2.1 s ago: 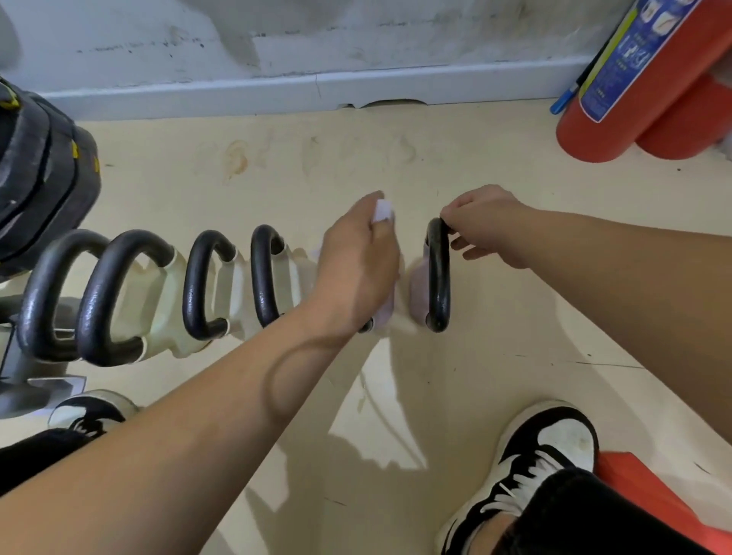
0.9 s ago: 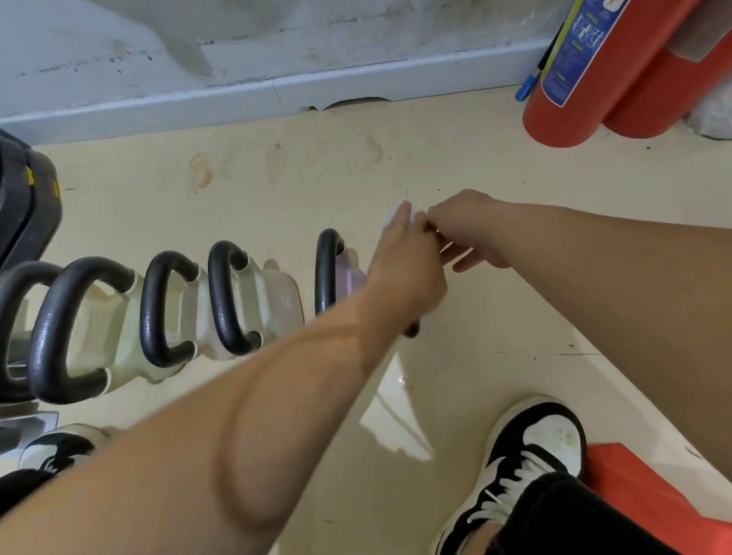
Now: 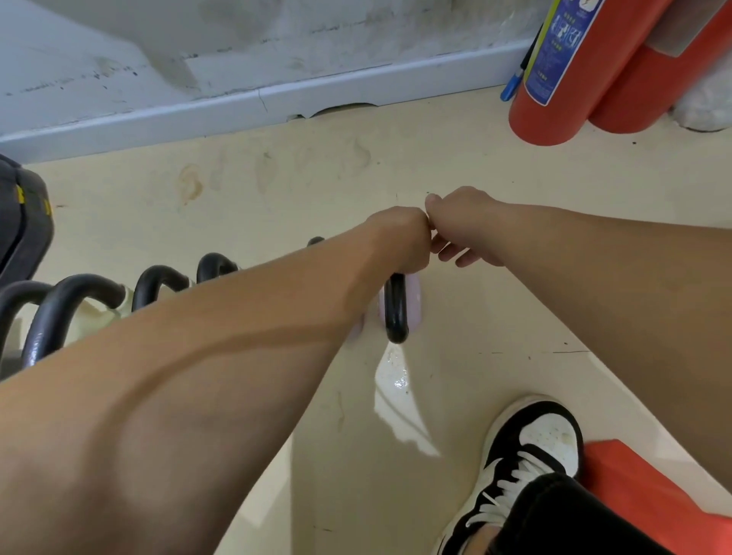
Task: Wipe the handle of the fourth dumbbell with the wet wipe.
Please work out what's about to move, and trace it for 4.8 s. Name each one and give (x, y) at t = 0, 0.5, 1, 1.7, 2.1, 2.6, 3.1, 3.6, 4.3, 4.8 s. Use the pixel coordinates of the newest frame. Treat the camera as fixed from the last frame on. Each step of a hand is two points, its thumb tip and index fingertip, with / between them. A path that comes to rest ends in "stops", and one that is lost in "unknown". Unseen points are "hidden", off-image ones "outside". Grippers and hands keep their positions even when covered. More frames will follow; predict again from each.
white wet wipe: (397, 244) (393, 250) (393, 258) (393, 287) (389, 278) (403, 306) (379, 222) (391, 250) (388, 290) (418, 269)
left hand: (408, 245)/(415, 247) (416, 338)/(417, 300) (404, 340)/(417, 327) (348, 339)/(374, 318) (344, 347)/(362, 342) (346, 357)/(363, 353) (347, 344)/(368, 336) (341, 351)/(348, 357) (355, 310)/(358, 286) (390, 223)/(408, 252)
right hand: (431, 201)/(429, 233) (412, 234)/(405, 255) (414, 272)/(395, 285) (384, 241)/(368, 273) (378, 303)/(381, 283) (365, 348)/(375, 323) (376, 241)/(376, 240) (354, 317)/(381, 330) (424, 241)/(373, 267) (449, 249)/(423, 257)

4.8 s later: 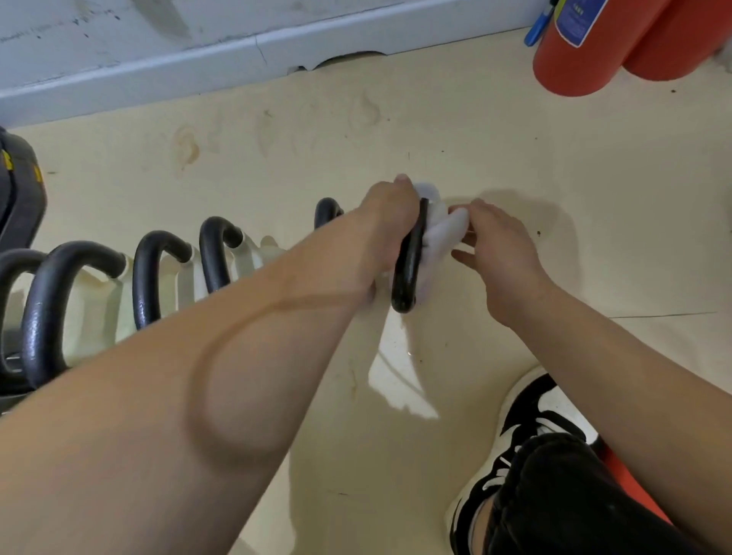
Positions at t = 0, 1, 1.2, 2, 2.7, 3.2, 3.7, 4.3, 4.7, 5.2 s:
white wet wipe: (437, 232) (406, 261) (399, 282) (414, 235) (453, 213) (407, 181) (434, 204) (391, 229) (435, 326) (398, 374)
left hand: (407, 182)/(425, 214) (402, 283)/(413, 297) (382, 279)/(398, 284) (430, 281)/(428, 277) (419, 226)/(423, 188) (375, 242)/(387, 193) (374, 262)/(393, 235) (379, 312)/(407, 273) (367, 348)/(381, 304) (390, 357)/(386, 348)
right hand: (472, 209)/(442, 219) (458, 218)/(420, 232) (464, 211)/(424, 228) (477, 220)/(457, 222) (477, 211)/(478, 198) (407, 191)/(389, 188) (427, 234)/(405, 244) (413, 248)/(394, 230) (440, 331)/(440, 340) (393, 342)/(395, 349)

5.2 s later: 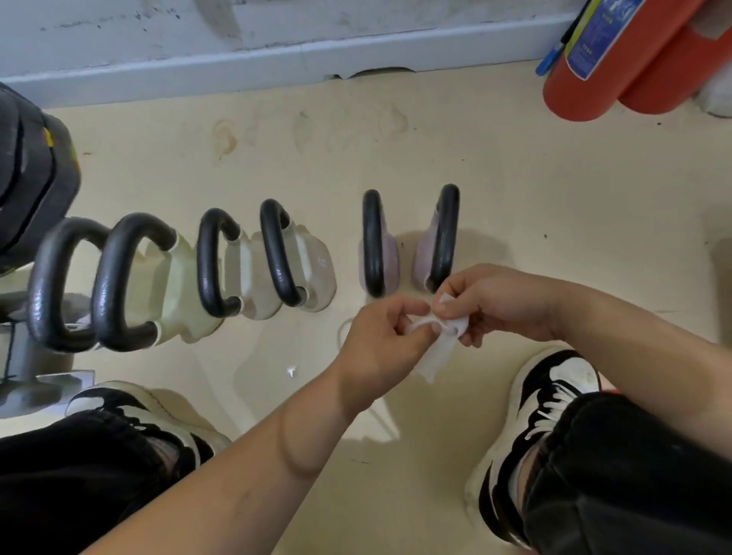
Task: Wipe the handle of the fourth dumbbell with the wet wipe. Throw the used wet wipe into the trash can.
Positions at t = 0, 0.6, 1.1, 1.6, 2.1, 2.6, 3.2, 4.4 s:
white wet wipe: (438, 338) (172, 334) outside outside hidden hidden hidden hidden
left hand: (433, 322)/(426, 317) (147, 279)/(153, 301) outside outside unknown
right hand: (434, 311)/(437, 316) (186, 262)/(184, 248) outside outside unknown

